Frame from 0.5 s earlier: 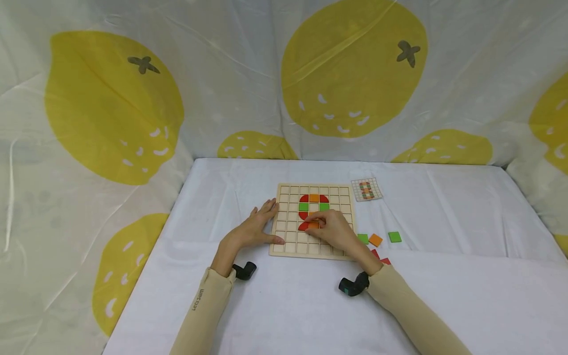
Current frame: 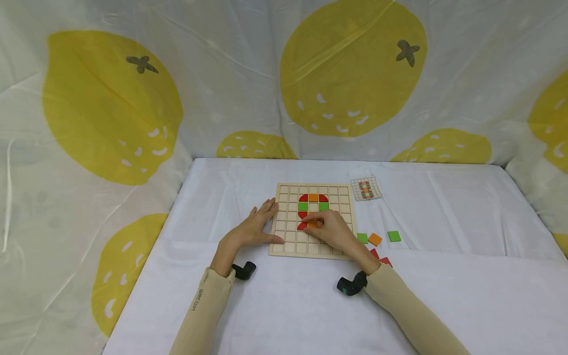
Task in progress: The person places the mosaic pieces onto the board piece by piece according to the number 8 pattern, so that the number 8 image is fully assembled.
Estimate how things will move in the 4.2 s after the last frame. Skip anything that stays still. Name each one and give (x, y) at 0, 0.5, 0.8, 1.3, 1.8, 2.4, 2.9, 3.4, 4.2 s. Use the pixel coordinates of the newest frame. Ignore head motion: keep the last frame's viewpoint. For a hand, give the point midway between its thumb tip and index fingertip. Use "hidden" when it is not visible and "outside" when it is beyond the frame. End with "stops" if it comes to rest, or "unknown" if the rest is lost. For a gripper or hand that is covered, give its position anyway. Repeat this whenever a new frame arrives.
green square mosaic piece: (362, 238) (362, 238) (362, 238) (362, 238) (362, 238) (363, 234) (364, 231) (363, 230) (330, 238)
right hand: (297, 226) (298, 227) (298, 226) (333, 220) (360, 234) (361, 238) (363, 234) (362, 232) (327, 240)

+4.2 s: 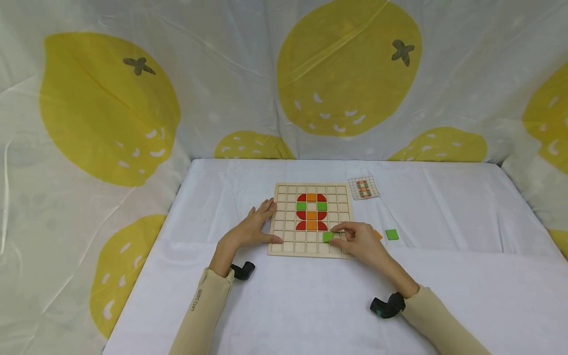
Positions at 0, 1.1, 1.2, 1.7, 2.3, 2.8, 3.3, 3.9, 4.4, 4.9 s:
right hand: (325, 239) (320, 238) (320, 238) (334, 231) (369, 234) (381, 237) (377, 239) (374, 240) (373, 238) (366, 253)

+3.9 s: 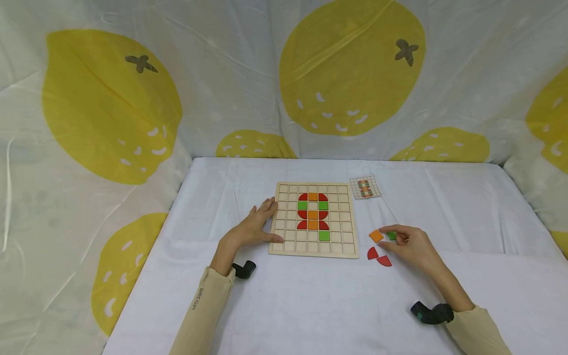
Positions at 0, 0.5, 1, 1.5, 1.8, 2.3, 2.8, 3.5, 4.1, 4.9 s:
red quarter-circle mosaic piece: (372, 253) (372, 253) (372, 253) (371, 241) (373, 242) (369, 241) (366, 239) (367, 244) (361, 243) (327, 247)
right hand: (376, 240) (374, 238) (367, 253) (367, 246) (368, 245) (369, 247) (364, 245) (362, 248) (356, 248) (322, 250)

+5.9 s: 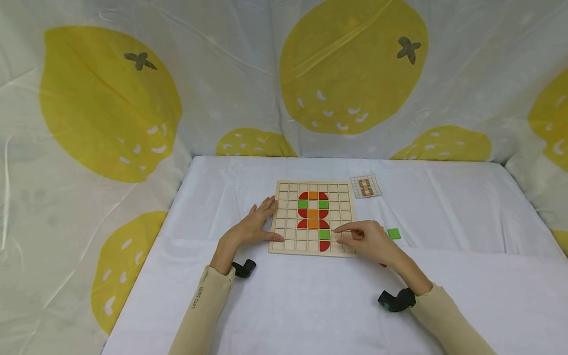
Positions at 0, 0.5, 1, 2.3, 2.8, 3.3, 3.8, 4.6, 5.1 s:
orange square mosaic piece: (377, 230) (378, 230) (372, 232) (314, 246) stops
right hand: (331, 240) (370, 232) (371, 235) (310, 249) (309, 248) (335, 240) (380, 237) stops

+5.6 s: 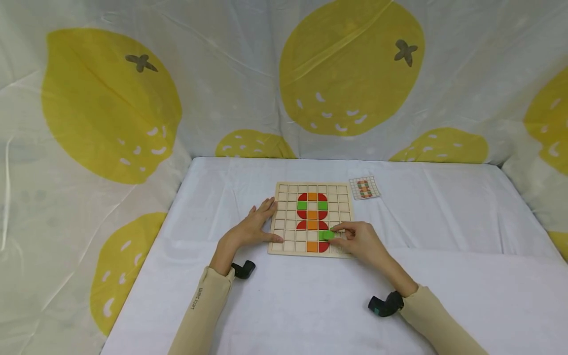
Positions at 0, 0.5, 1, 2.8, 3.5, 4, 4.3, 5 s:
green square mosaic piece: (328, 235) (305, 235) (303, 235) stops
red quarter-circle mosaic piece: (381, 261) (381, 261) (381, 261) (380, 258) (372, 253) (340, 249) (313, 251) (302, 246)
right hand: (324, 238) (302, 237) (301, 238) (373, 261) (371, 256) (338, 254) (311, 254) (299, 248)

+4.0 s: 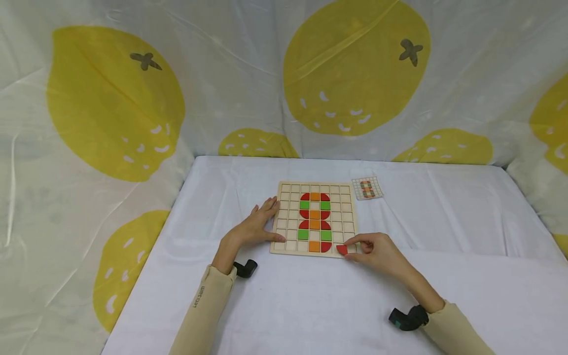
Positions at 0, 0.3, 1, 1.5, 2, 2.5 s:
red quarter-circle mosaic piece: (343, 249) (315, 251) (305, 245) stops
right hand: (340, 254) (314, 253) (301, 248) stops

